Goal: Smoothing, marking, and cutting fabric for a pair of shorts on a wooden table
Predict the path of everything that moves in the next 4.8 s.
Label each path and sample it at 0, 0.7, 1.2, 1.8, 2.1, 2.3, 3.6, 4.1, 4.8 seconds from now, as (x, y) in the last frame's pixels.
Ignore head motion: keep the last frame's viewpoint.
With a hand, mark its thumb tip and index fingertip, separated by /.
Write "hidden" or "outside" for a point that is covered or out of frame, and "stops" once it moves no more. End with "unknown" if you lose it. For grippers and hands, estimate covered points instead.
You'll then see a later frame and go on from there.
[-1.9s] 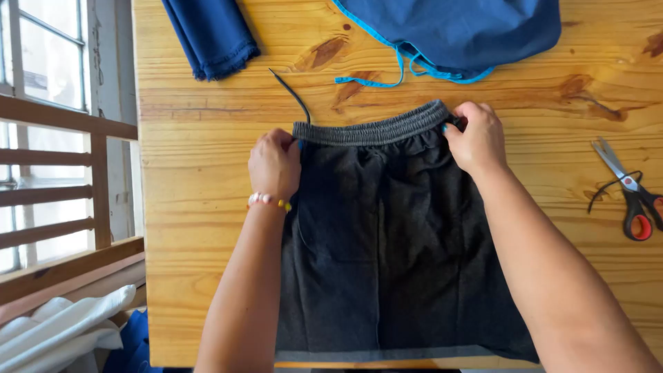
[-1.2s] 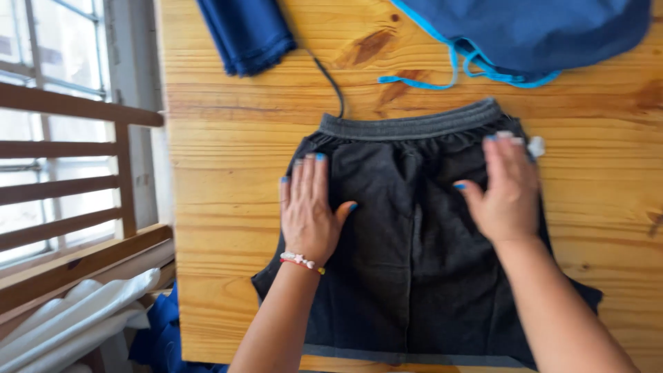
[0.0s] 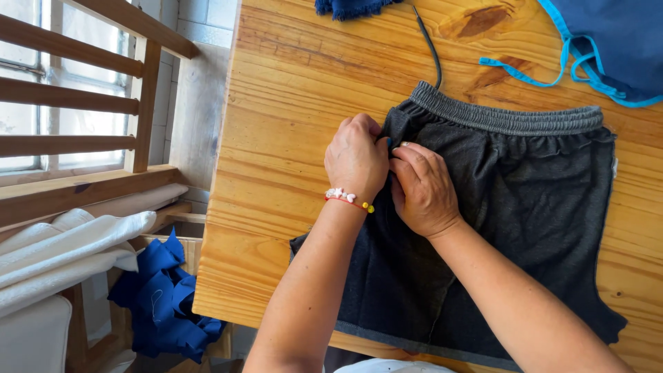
dark gray shorts: (479, 230) (477, 230) (475, 230) (473, 235) (469, 234) (465, 234) (453, 245) (454, 245) (453, 250)
left hand: (386, 141)/(376, 137) (355, 120)/(355, 116) (350, 161)/(344, 166) (367, 163)/(359, 161) (350, 161)/(344, 164) (347, 158)/(334, 164) (318, 230)/(304, 229) (319, 219)/(315, 223) (311, 228)/(296, 236)
right hand: (392, 172)/(392, 167) (389, 174)/(380, 144) (370, 162)/(361, 149) (373, 166)/(369, 158) (368, 166)/(362, 155) (365, 166)/(349, 140) (330, 229)/(318, 199) (326, 234)/(320, 210) (327, 231)/(312, 209)

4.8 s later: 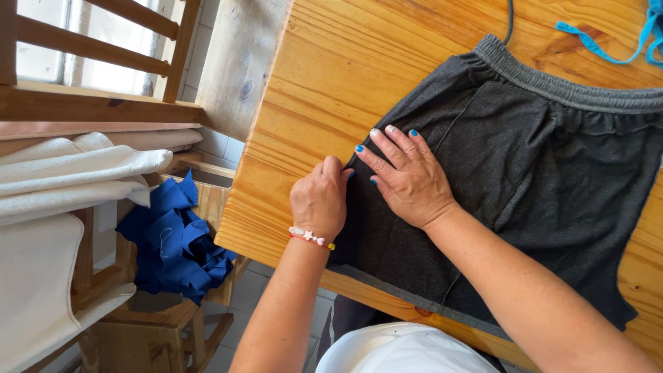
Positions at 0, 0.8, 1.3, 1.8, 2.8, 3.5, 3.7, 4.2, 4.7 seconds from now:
dark gray shorts: (510, 199) (496, 203) (490, 205) (490, 205) (569, 255) (569, 261) (567, 258) (553, 250) (555, 249)
left hand: (351, 172)/(336, 177) (312, 180)/(304, 170) (336, 225)/(272, 186) (332, 217)/(311, 175) (462, 322)/(462, 320) (556, 360)/(551, 358) (565, 354)/(554, 352) (557, 359)/(578, 353) (572, 359)/(574, 352)
right hand: (369, 176)/(359, 150) (363, 186)/(357, 148) (373, 178)/(356, 148) (378, 186)/(367, 157) (614, 365)/(619, 359) (612, 370)/(610, 360) outside/(612, 364) (561, 363)/(579, 369) outside

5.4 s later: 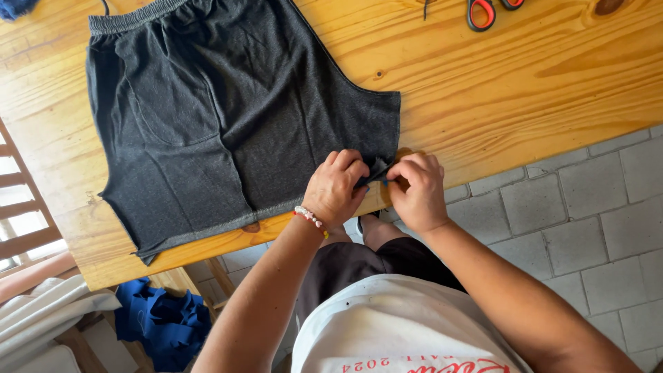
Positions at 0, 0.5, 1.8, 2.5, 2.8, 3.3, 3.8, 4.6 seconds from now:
dark gray shorts: (233, 109) (231, 108) (231, 107) (234, 112) (234, 112) (240, 107) (234, 103) (220, 98)
left hand: (366, 190)/(364, 175) (369, 184)/(375, 180) (374, 178)/(375, 168) (254, 179)/(238, 145) (219, 174)/(162, 143) (156, 17)/outside outside (175, 98)/(137, 48)
right hand: (393, 183)/(393, 179) (396, 186)/(393, 173) (388, 173)/(389, 166) (373, 186)/(386, 141) (325, 157)/(333, 99) (229, 197)/(199, 147) (236, 194)/(202, 145) (276, 32)/outside

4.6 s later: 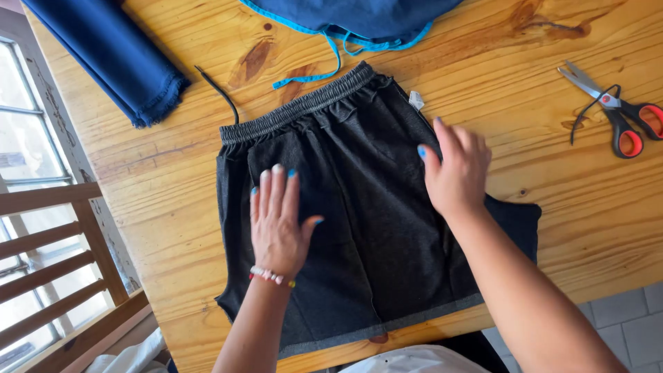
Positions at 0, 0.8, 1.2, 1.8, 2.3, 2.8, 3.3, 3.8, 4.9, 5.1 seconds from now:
dark gray shorts: (357, 212) (357, 212) (357, 212) (357, 212) (357, 212) (357, 212) (342, 225) (343, 223) (354, 209) (354, 209)
left hand: (324, 218)/(294, 173) (357, 223)/(330, 162) (391, 258)/(382, 201) (426, 353)/(406, 297) (394, 371)/(351, 334) outside outside outside outside/(247, 357) (315, 370)/(263, 323)
right hand: (421, 151)/(435, 121) (420, 205)/(449, 149) (453, 249)/(489, 199) (460, 353)/(461, 288) (487, 356)/(487, 295) outside/(446, 312) (279, 356)/(272, 351) (274, 359)/(268, 355) outside/(278, 370) (306, 359)/(292, 344)

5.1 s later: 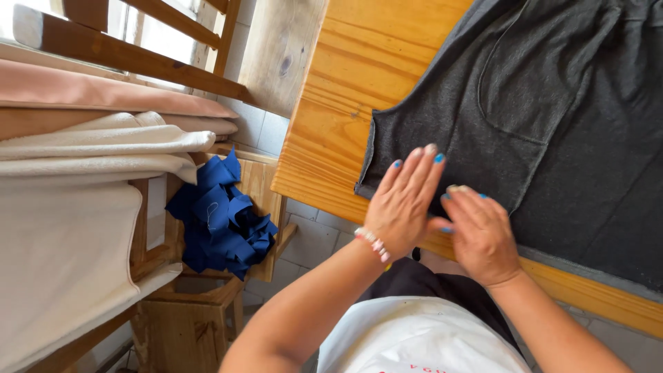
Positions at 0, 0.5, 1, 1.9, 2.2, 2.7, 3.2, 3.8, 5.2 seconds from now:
dark gray shorts: (561, 122) (561, 122) (561, 122) (561, 122) (586, 135) (560, 134) (609, 121) (618, 123) (622, 127)
left hand: (456, 233)/(440, 160) (431, 174)/(393, 107) (532, 245)/(559, 180) outside outside outside outside outside outside
right hand: (446, 221)/(443, 199) (463, 222)/(487, 183) (585, 224)/outside (639, 246)/outside (647, 242)/outside (652, 166)/outside (651, 159)/outside outside outside

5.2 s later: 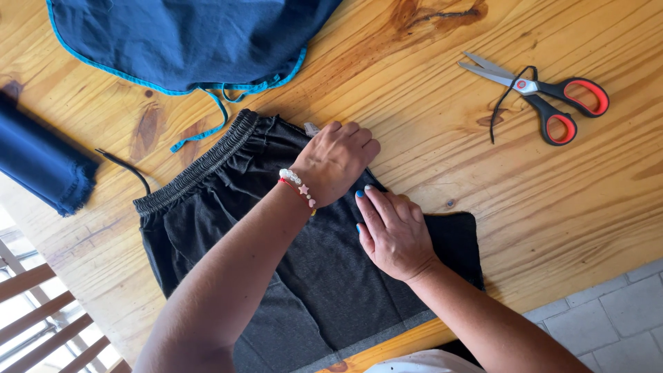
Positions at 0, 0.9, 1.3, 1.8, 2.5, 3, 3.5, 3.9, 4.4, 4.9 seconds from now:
left hand: (374, 152)/(363, 157) (354, 178)/(350, 154) (348, 188)/(352, 150) (407, 282)/(416, 236) (438, 304)/(436, 240) (489, 284)/(469, 224) (519, 256)/(459, 217) (495, 261)/(457, 221) (513, 273)/(459, 230) (505, 270)/(456, 230)
right hand: (359, 222)/(356, 192) (360, 221)/(360, 191) (376, 233)/(378, 197) (401, 287)/(425, 231) (444, 301)/(467, 249) (610, 220)/(646, 180) outside (593, 178)/(577, 169) (466, 207)/(459, 205) (451, 223)/(461, 222)

